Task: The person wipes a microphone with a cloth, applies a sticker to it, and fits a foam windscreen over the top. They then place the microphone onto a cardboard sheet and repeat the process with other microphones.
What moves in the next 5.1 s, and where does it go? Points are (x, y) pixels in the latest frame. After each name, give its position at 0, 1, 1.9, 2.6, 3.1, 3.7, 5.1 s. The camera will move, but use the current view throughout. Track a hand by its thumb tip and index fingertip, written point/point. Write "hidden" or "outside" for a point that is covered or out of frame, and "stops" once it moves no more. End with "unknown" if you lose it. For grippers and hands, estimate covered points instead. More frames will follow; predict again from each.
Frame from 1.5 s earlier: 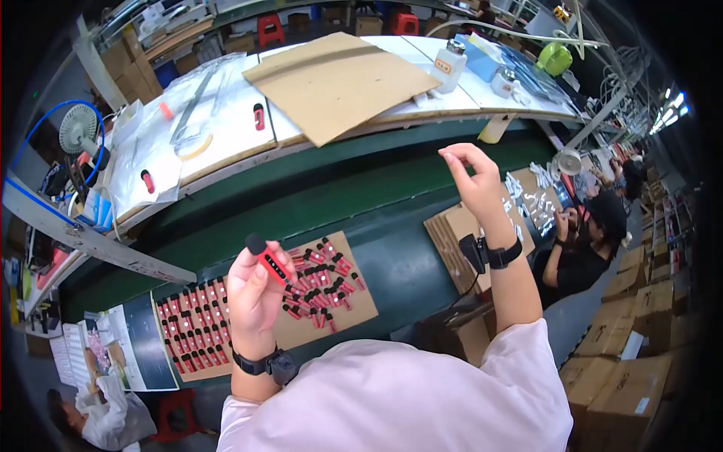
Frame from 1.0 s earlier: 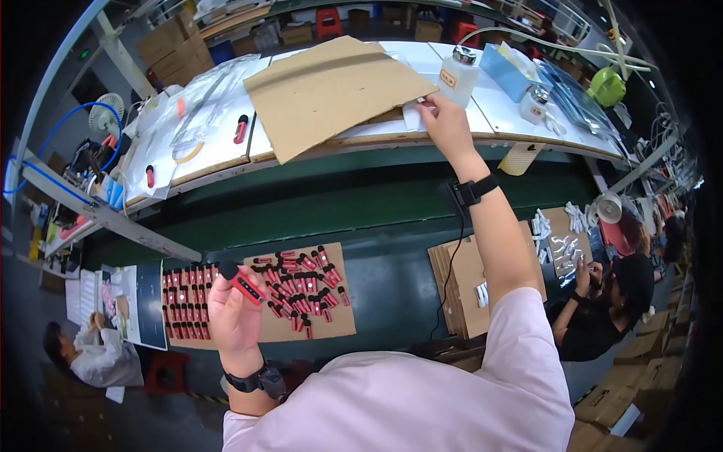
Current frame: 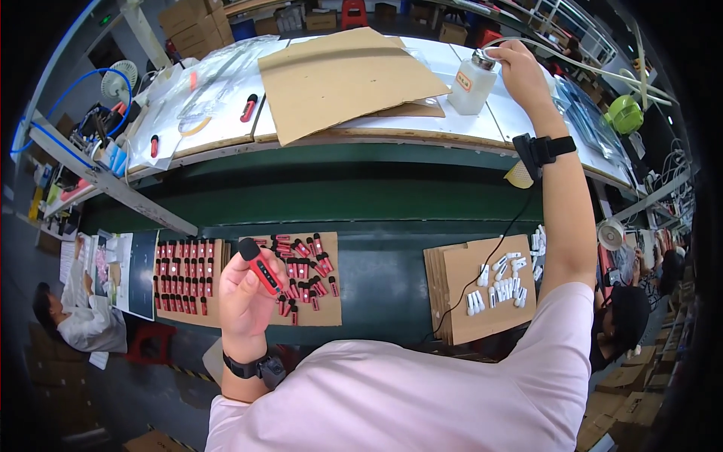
red microphone with black foam: (261, 267) (286, 258) (288, 267) (292, 262) (281, 266) (281, 265) (288, 279)
white cloth: (490, 53) (298, 273) (283, 276) (287, 272) (325, 317) (331, 296) (455, 116)
left hand: (248, 276)/(264, 250) (273, 269)/(288, 238) (276, 276)/(294, 250) (278, 268)/(298, 245) (260, 273)/(293, 250) (260, 270)/(290, 246) (295, 289)/(278, 272)
right hand: (504, 60)/(494, 54) (328, 292)/(315, 280) (312, 293)/(300, 283) (314, 288)/(304, 279) (348, 330)/(342, 322) (353, 307)/(339, 300) (466, 133)/(469, 119)

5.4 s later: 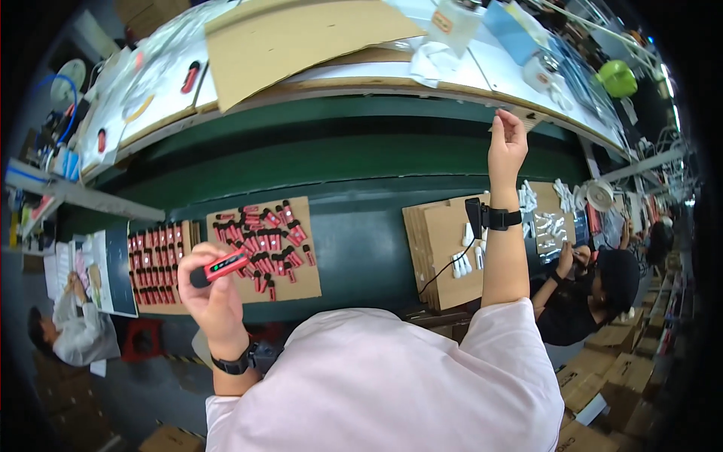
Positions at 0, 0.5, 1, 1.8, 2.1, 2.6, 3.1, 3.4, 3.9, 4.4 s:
red microphone with black foam: (220, 268) (220, 262) (223, 264) (229, 267) (231, 266) (234, 267) (274, 257) (291, 264) (294, 271) (296, 274)
right hand: (496, 119)/(499, 111) (507, 146)/(508, 142) (502, 138)/(508, 133) (503, 138)/(507, 134) (504, 138)/(507, 134) (503, 138)/(507, 136) (455, 170)/(454, 166) (378, 218)/(382, 211) (312, 278)/(312, 270) (309, 274)/(311, 263)

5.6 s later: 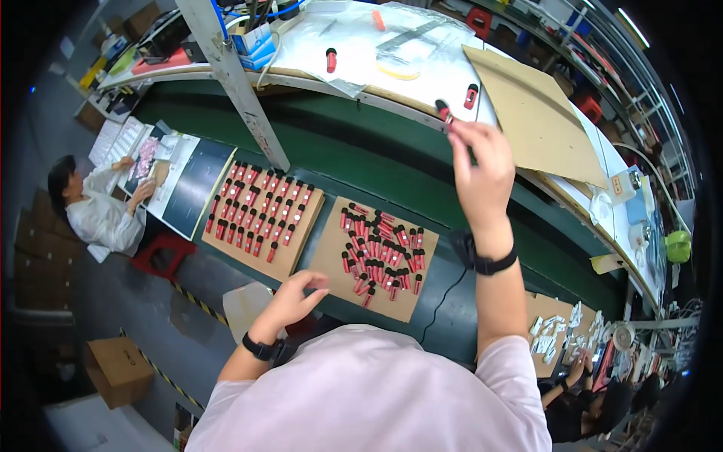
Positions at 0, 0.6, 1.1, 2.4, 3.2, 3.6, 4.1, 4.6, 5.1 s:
red microphone with black foam: hidden hidden hidden (238, 286) (211, 255) (223, 258) (241, 271) (280, 263) (286, 255)
left hand: (325, 293)/(325, 281) (277, 351)/(279, 353) (228, 425)/(230, 419) (207, 276)/(213, 269) (212, 260)/(212, 251) (221, 261)/(222, 253) (240, 274)/(244, 264) (269, 269)/(275, 259) (269, 268)/(277, 257)
right hand: (459, 141)/(459, 130) (393, 264)/(383, 258) (356, 333)/(353, 329) (248, 294)/(247, 286) (219, 263)/(218, 253) (228, 267)/(232, 258) (246, 277)/(247, 271) (283, 278)/(281, 273) (286, 273)/(286, 265)

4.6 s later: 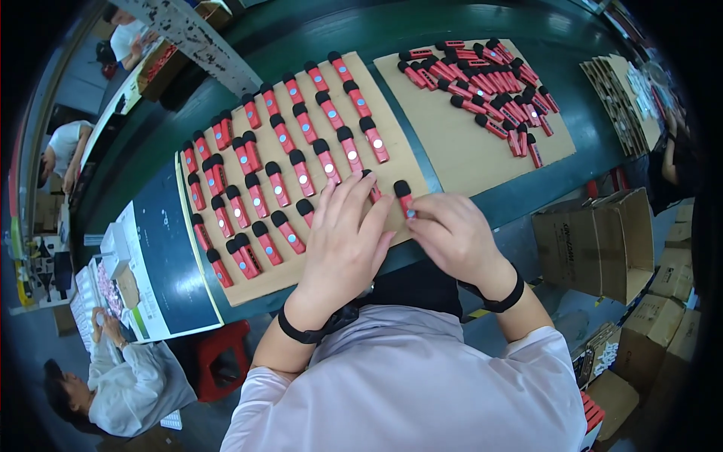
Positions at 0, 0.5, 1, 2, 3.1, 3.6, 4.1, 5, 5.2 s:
red microphone with black foam: (406, 200) (401, 179) (399, 187) stops
open cardboard box: (593, 245) (593, 245) (593, 245) (618, 244) (614, 241) (612, 240) (592, 262) stops
left hand: (385, 235)/(389, 202) (383, 235)/(389, 197) (435, 254)/(453, 225) (471, 230)/(497, 187) (470, 226)/(493, 189) unknown
right hand: (420, 228)/(417, 218) (416, 216)/(409, 201) (477, 233)/(478, 217) (611, 250)/(621, 246) (598, 251)/(598, 256) (608, 236)/(610, 240) unknown

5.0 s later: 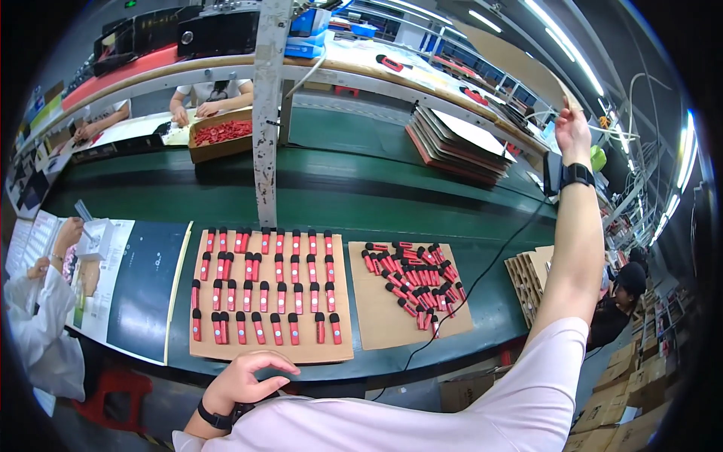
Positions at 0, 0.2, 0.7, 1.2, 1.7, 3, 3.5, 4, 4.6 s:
large cardboard sheet: (520, 66) (564, 79) (452, 180) (268, 275) (266, 299) stops
red microphone with black foam: hidden hidden hidden hidden hidden (371, 259) (375, 268) (262, 361) (242, 355)
left hand: (285, 381)/(292, 371) (282, 389)/(289, 379) (227, 361)/(251, 355) (189, 287)/(189, 270) (192, 323)/(184, 302) (178, 315)/(168, 285) (178, 337)/(168, 309) (256, 374)/(259, 354) (244, 373)/(240, 356)
right hand: (570, 105)/(566, 99) (596, 120)/(592, 112) (554, 343)/(551, 328) (402, 305)/(398, 298) (361, 335)/(366, 325) (374, 265)/(385, 255) (373, 269)/(375, 261) (282, 378)/(271, 351) (266, 376)/(269, 356)

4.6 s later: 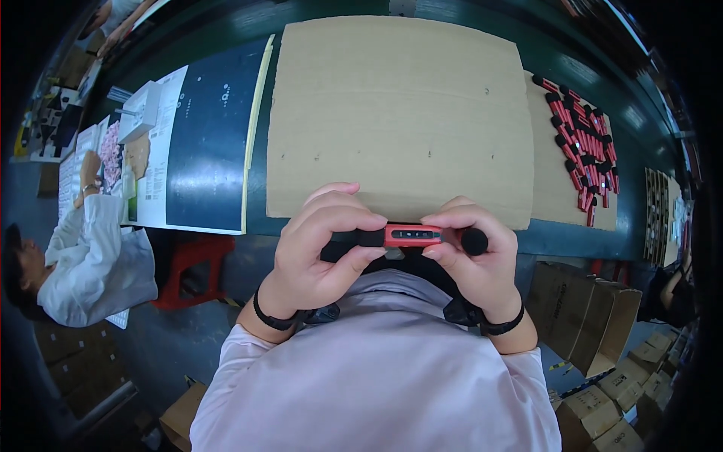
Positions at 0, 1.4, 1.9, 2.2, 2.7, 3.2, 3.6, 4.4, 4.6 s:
red microphone with black foam: (401, 235) (417, 234) (369, 204) (264, 90) (299, 45) (298, 38) (293, 35) stops
red microphone with black foam: (469, 240) (472, 253) (454, 239) (435, 204) (432, 196) (434, 197) (410, 215) (380, 220) (376, 226)
left hand: (379, 251)/(378, 224) (409, 246)/(417, 218) (357, 210)/(369, 186) (267, 104)/(268, 85) (293, 59)/(300, 41) (298, 57)/(302, 34) (337, 194)/(355, 157) (355, 240)/(346, 207) (366, 242)/(364, 208)
right hand: (419, 258)/(427, 223) (423, 242)/(432, 218) (412, 225)/(411, 200) (432, 184)/(418, 164) (433, 183)/(419, 164) (436, 186)/(420, 165) (407, 210)/(389, 186) (394, 237)/(400, 201) (392, 240)/(402, 208)

